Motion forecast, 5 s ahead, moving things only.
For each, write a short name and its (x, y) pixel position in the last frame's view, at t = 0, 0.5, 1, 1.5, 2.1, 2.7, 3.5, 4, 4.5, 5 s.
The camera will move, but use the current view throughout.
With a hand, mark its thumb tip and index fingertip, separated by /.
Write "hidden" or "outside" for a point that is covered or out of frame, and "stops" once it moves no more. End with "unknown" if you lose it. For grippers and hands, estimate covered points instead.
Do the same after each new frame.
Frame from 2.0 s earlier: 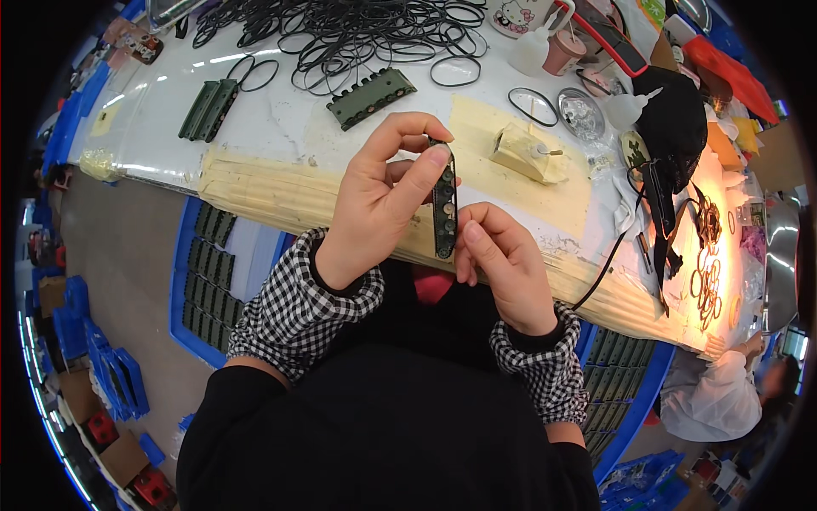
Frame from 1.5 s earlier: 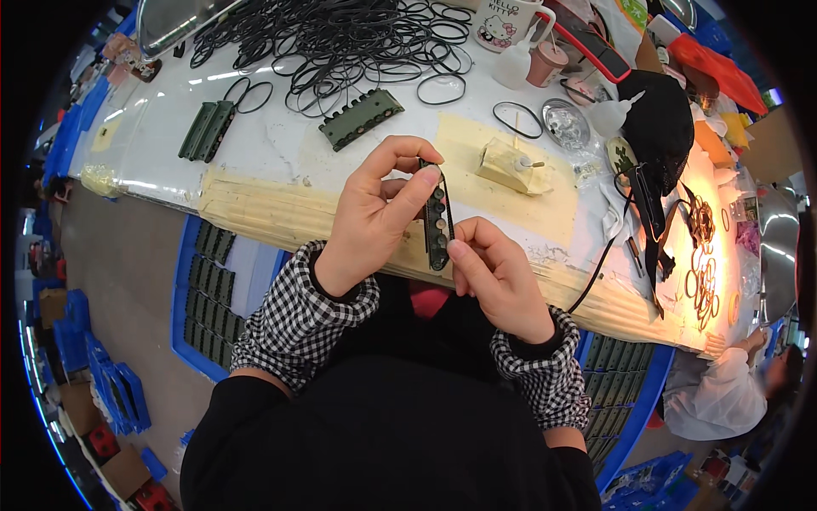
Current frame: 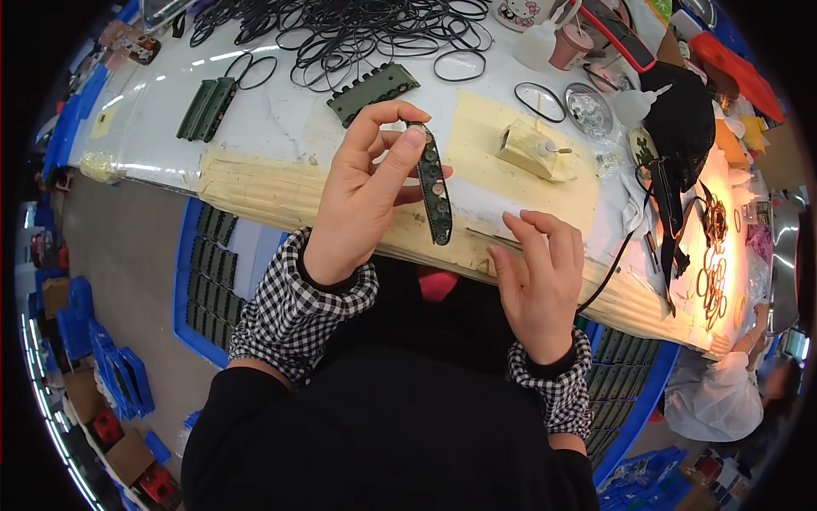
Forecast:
green model tank chassis with rubber track: (434, 187) (452, 206) (466, 211) (472, 201) (475, 213) (473, 202) (475, 194) (464, 172) (481, 166) (472, 170)
metal tweezers: (508, 241) (598, 278) (534, 285) (504, 291) (531, 253) (541, 261) (585, 265) (530, 476) (547, 247) (537, 231)
left hand: (412, 131)/(421, 116) (457, 214)/(451, 133) (436, 164)/(452, 146) (435, 162)/(450, 147) (437, 169)/(453, 157) (455, 176)/(448, 135) (470, 175)/(461, 108) (459, 145)/(458, 83) (480, 146)/(466, 71) (470, 155)/(458, 86)
right hand: (505, 247)/(514, 222) (575, 256)/(575, 247) (484, 260)/(506, 224) (472, 253)/(480, 228) (489, 234)/(496, 212) (504, 244)/(515, 223) (581, 250)/(553, 229) (502, 482)/(483, 460) (488, 236)/(488, 234) (482, 228)/(480, 229)

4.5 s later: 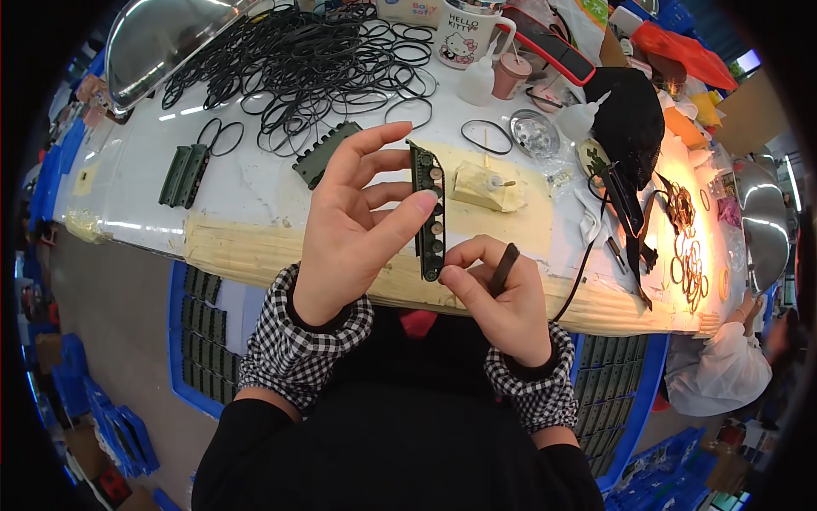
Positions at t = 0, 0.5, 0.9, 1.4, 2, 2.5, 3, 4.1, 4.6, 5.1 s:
green model tank chassis with rubber track: (429, 215) (422, 218) (418, 221) (416, 222) (412, 227) (410, 224) (433, 273) (437, 272) stops
metal tweezers: (500, 275) (489, 263) (487, 260) (479, 265) (484, 262) (492, 280) (524, 265) (519, 286) (506, 295) (502, 294)
left hand: (422, 199)/(404, 130) (417, 207)/(400, 144) (421, 218)/(397, 150) (426, 239)/(393, 154) (423, 241)/(394, 160) (423, 238)/(390, 161) (428, 304)/(432, 206) (432, 259)/(432, 214) (431, 267)/(430, 216) (435, 268)/(432, 215)
right hand: (445, 274)/(446, 273) (439, 268)/(439, 269) (438, 270)/(439, 269) (436, 273)/(439, 272) (442, 265)/(435, 274) (444, 269)/(436, 271) (472, 246)/(465, 217) (483, 281)/(494, 241) (460, 287)/(476, 253) (461, 279)/(472, 253)

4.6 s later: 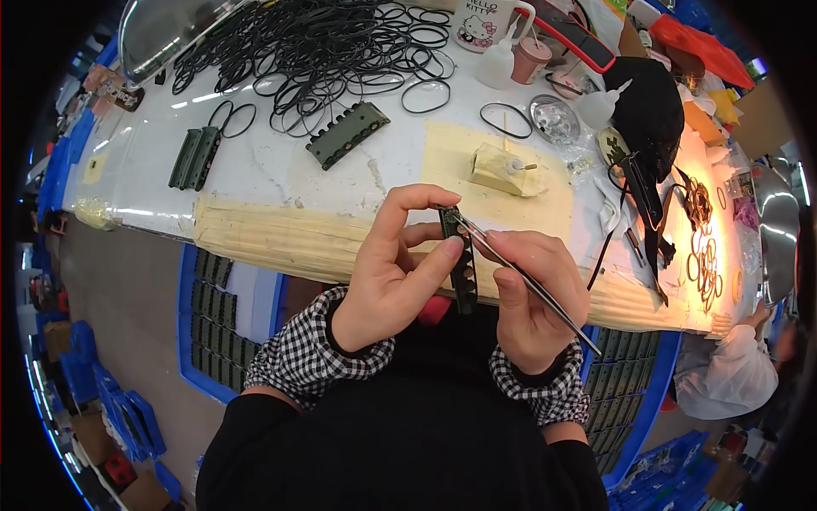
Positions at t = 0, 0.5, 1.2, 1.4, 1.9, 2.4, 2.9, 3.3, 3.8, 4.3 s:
green model tank chassis with rubber track: (460, 259) (460, 259) (456, 261) (456, 260) (447, 270) (441, 249) (437, 247) (440, 251) (436, 255) (428, 241)
metal tweezers: (529, 281) (524, 280) (532, 274) (527, 279) (528, 248) (539, 252) (537, 263) (537, 276) (528, 284) (576, 299)
left hand: (451, 249)/(451, 197) (454, 250)/(452, 195) (455, 246)/(459, 194) (453, 248)/(457, 196) (444, 256)/(457, 232) (454, 262)/(464, 233) (447, 258)/(455, 229) (453, 260)/(454, 238) (451, 267)/(448, 245) (441, 251)/(436, 234)
right hand: (480, 271)/(498, 236) (482, 262)/(494, 235) (490, 256)/(500, 232) (488, 260)/(495, 233) (497, 242)/(487, 214) (482, 252)/(486, 243) (477, 256)/(481, 229) (476, 259)/(483, 229) (470, 265)/(479, 236) (570, 261)/(532, 220)

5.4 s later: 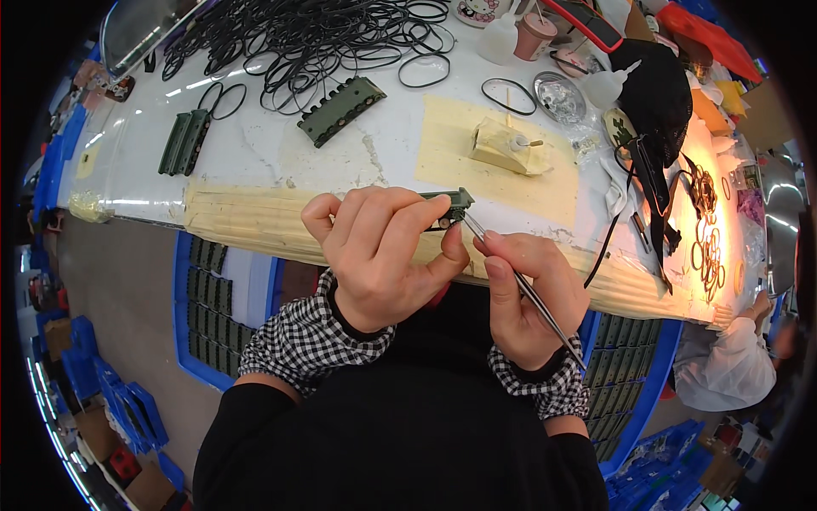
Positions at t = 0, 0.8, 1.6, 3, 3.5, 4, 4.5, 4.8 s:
green model tank chassis with rubber track: (434, 211) (434, 214) (441, 224) (437, 190) (458, 161) stops
metal tweezers: (525, 289) (535, 274) (534, 254) (596, 254) (561, 186) stops
left hand: (450, 224)/(438, 202) (446, 227)/(440, 208) (448, 236)/(451, 218) (448, 203)/(449, 185) (462, 176)/(466, 152) (463, 178)/(467, 154) (470, 178)/(467, 157) (469, 179)/(467, 158)
right hand: (479, 258)/(490, 238) (484, 255)/(495, 233) (486, 257)/(496, 234) (546, 237)/(550, 225) (538, 153)/(546, 142) (537, 148)/(544, 143) stops

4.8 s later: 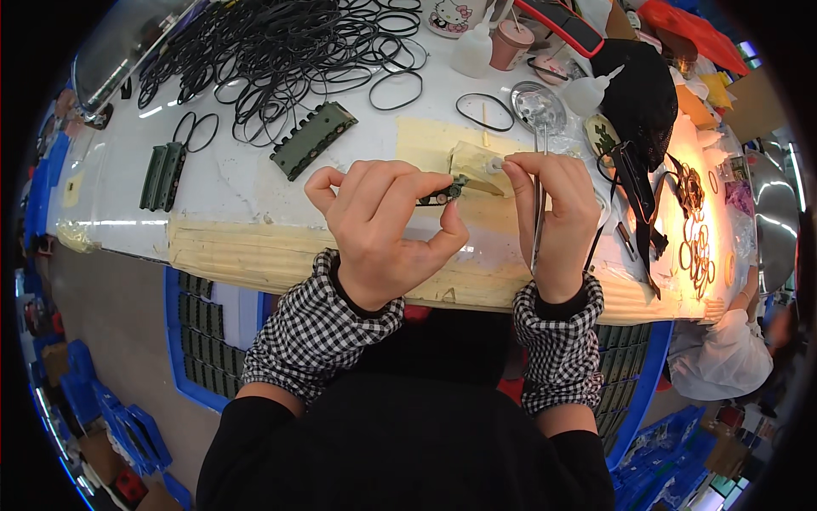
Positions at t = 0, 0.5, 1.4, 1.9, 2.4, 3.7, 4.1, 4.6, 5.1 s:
green model tank chassis with rubber track: (429, 195) (429, 196) (431, 199) (435, 199) (437, 202) (432, 199) (439, 201) (431, 198) (441, 232)
metal tweezers: (539, 204) (566, 201) (563, 210) (558, 211) (558, 208) (541, 241) (542, 255) (557, 209) (570, 236)
glue applicator needle: (506, 162) (528, 159) (507, 184) (504, 182) (501, 180) (512, 164) (512, 164) (512, 164) (532, 172)
left hand: (445, 207)/(440, 188) (437, 206)/(438, 184) (447, 208)/(446, 192) (449, 208)/(444, 191) (450, 210)/(449, 193) (448, 207)/(444, 190) (448, 213)/(451, 194) (424, 194)/(424, 178) (422, 204)/(443, 197)
right hand: (511, 170)/(521, 165) (537, 153)/(546, 157) (534, 166)/(521, 167) (527, 166)/(514, 166) (527, 165)/(515, 166) (485, 222)/(494, 201) (483, 235)/(489, 215) (531, 171)/(538, 161) (540, 176)/(554, 171)

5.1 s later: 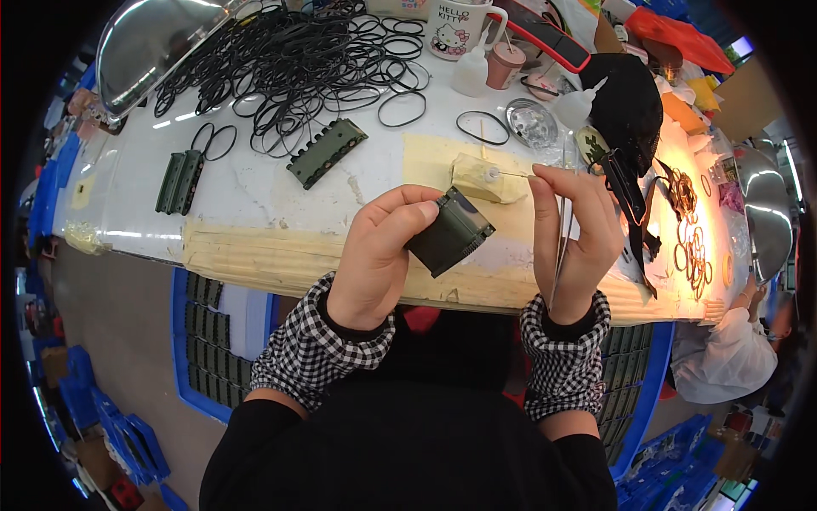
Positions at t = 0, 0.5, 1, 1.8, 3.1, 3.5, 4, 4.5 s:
green model tank chassis with rubber track: (446, 233) (455, 244) (456, 245) (426, 231) (411, 195) (425, 208) (433, 220) (431, 228)
metal tweezers: (562, 233) (556, 250) (568, 245) (512, 256) (533, 248) (512, 265) (512, 284) (512, 286)
glue applicator needle: (525, 176) (502, 213) (512, 204) (508, 173) stops
left hand: (428, 207)/(447, 202) (436, 213)/(461, 214) (440, 220)/(457, 216) (437, 244)/(435, 220) (402, 208)/(387, 152) (417, 222)/(430, 205) (425, 231)/(438, 218) (422, 238)/(435, 225)
right hand: (532, 180)/(544, 174) (525, 210)/(516, 202) (537, 197)/(532, 192) (478, 234)/(482, 206) (499, 223)/(495, 213) (463, 231)/(482, 203) (467, 238)/(482, 226) (464, 245)/(480, 230)

